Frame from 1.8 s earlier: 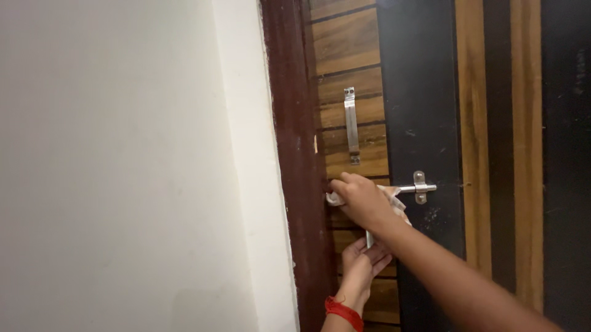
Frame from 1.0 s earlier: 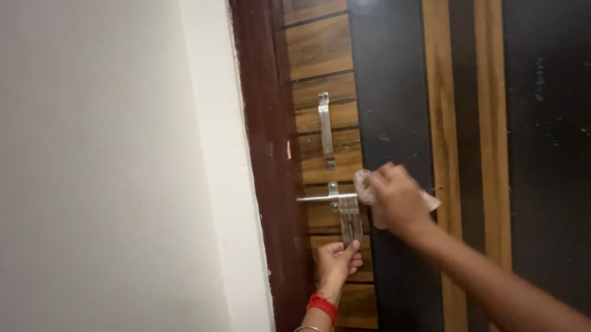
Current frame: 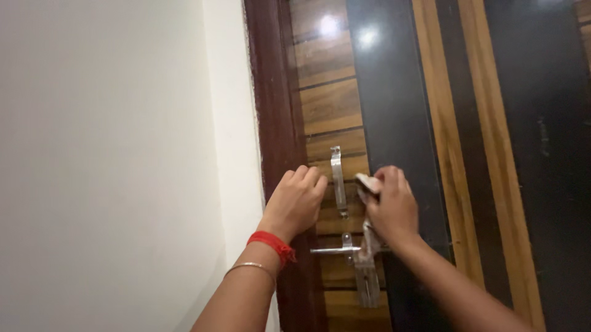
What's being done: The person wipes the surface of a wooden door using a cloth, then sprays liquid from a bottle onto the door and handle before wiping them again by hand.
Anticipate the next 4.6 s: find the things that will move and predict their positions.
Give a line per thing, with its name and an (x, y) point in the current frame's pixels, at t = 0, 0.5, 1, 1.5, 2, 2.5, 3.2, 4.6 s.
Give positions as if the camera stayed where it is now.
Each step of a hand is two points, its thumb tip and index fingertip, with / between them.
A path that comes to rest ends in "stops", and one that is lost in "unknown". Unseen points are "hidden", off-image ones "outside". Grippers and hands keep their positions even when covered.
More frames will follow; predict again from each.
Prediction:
beige and peach striped cloth: (371, 203) (345, 218) (348, 211) (345, 212) (326, 179) (293, 210) (312, 168) (318, 276)
left hand: (314, 191)/(317, 181) (333, 194)/(333, 194) (331, 188)/(329, 177) (333, 177)/(332, 152) (300, 172)/(287, 152) (327, 140)/(324, 119) (315, 162)/(308, 132) (288, 297)/(297, 278)
right hand: (362, 198)/(369, 185) (343, 200)/(353, 189) (340, 191)/(350, 180) (334, 194)/(340, 183) (316, 157)/(318, 147) (276, 156)/(290, 138) (282, 161)/(303, 130) (292, 293)/(307, 262)

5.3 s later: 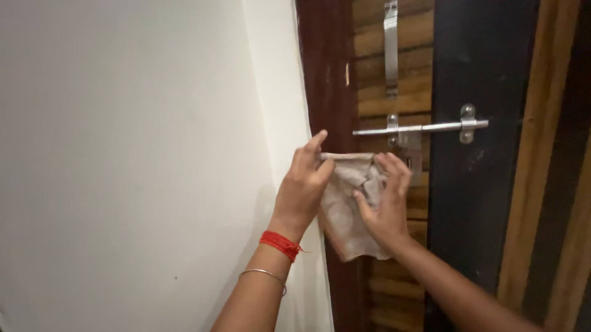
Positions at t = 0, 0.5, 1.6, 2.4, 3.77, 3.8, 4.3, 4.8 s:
beige and peach striped cloth: (354, 203) (341, 160) (332, 113) (341, 179) (344, 230) (344, 229) (346, 239) (348, 58)
left hand: (321, 169)/(326, 162) (272, 87)/(280, 82) (340, 119)/(324, 91) (351, 192)/(339, 164) (351, 246)/(341, 222) (351, 247)/(340, 222) (354, 248)/(342, 224) (356, 52)/(336, 21)
right hand: (352, 189)/(378, 152) (369, 116)/(370, 114) (344, 86)/(355, 63) (357, 169)/(353, 152) (358, 227)/(352, 212) (358, 227)/(353, 212) (359, 235)/(365, 216) (367, 46)/(383, 29)

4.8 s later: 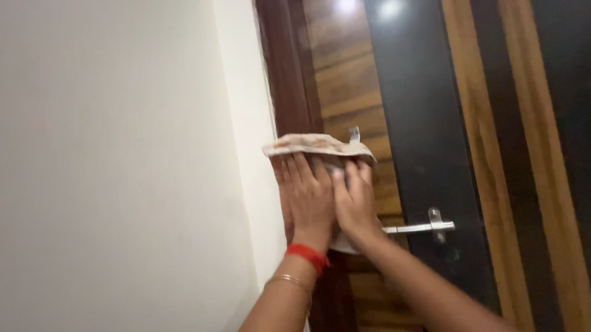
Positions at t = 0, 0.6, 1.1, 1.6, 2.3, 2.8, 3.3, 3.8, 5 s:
beige and peach striped cloth: (323, 180) (299, 140) (320, 169) (435, 69) (467, 121) (476, 149) (452, 141) (578, 144) (419, 116)
left hand: (329, 174)/(311, 152) (313, 129)/(296, 107) (327, 160)/(307, 131) (437, 92)/(409, 54) (465, 122)/(441, 92) (459, 152)/(444, 120) (448, 145)/(418, 119) (569, 146)/(550, 107) (396, 125)/(376, 101)
right hand: (337, 173)/(349, 157) (314, 125)/(320, 117) (329, 138)/(339, 136) (434, 53)/outside (462, 105)/(486, 73) (463, 131)/(498, 103) (428, 146)/(429, 108) (564, 134)/outside (389, 114)/(380, 89)

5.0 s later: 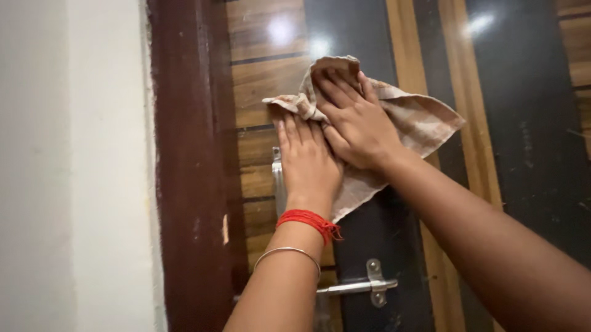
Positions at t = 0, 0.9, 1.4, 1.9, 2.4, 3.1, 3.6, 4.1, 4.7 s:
beige and peach striped cloth: (360, 134) (334, 226) (290, 221) (296, 210) (295, 228) (303, 272) (338, 287) (379, 201) (387, 234)
left hand: (332, 141)/(310, 108) (306, 224)/(298, 184) (276, 228)/(269, 212) (273, 168)/(260, 174) (275, 199)/(265, 198) (280, 239)/(271, 229) (303, 261)/(282, 245) (318, 203)/(280, 162) (288, 213)/(280, 171)
right hand: (325, 126)/(317, 93) (312, 213)/(311, 178) (283, 194)/(292, 196) (276, 159)/(282, 171) (276, 179)/(286, 180) (287, 221)/(298, 213) (325, 236)/(318, 218) (326, 212)/(336, 165) (343, 265)/(323, 231)

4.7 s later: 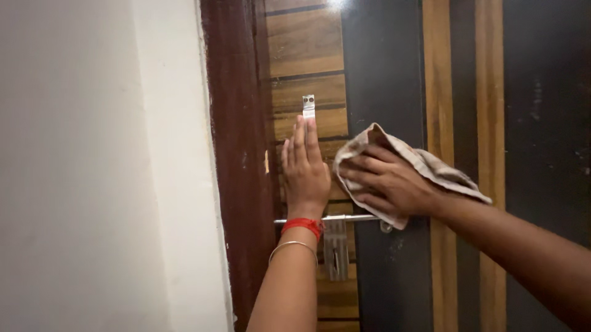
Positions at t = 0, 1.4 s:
beige and peach striped cloth: (397, 173) (406, 111)
right hand: (358, 197)/(342, 171) (384, 126)/(379, 79)

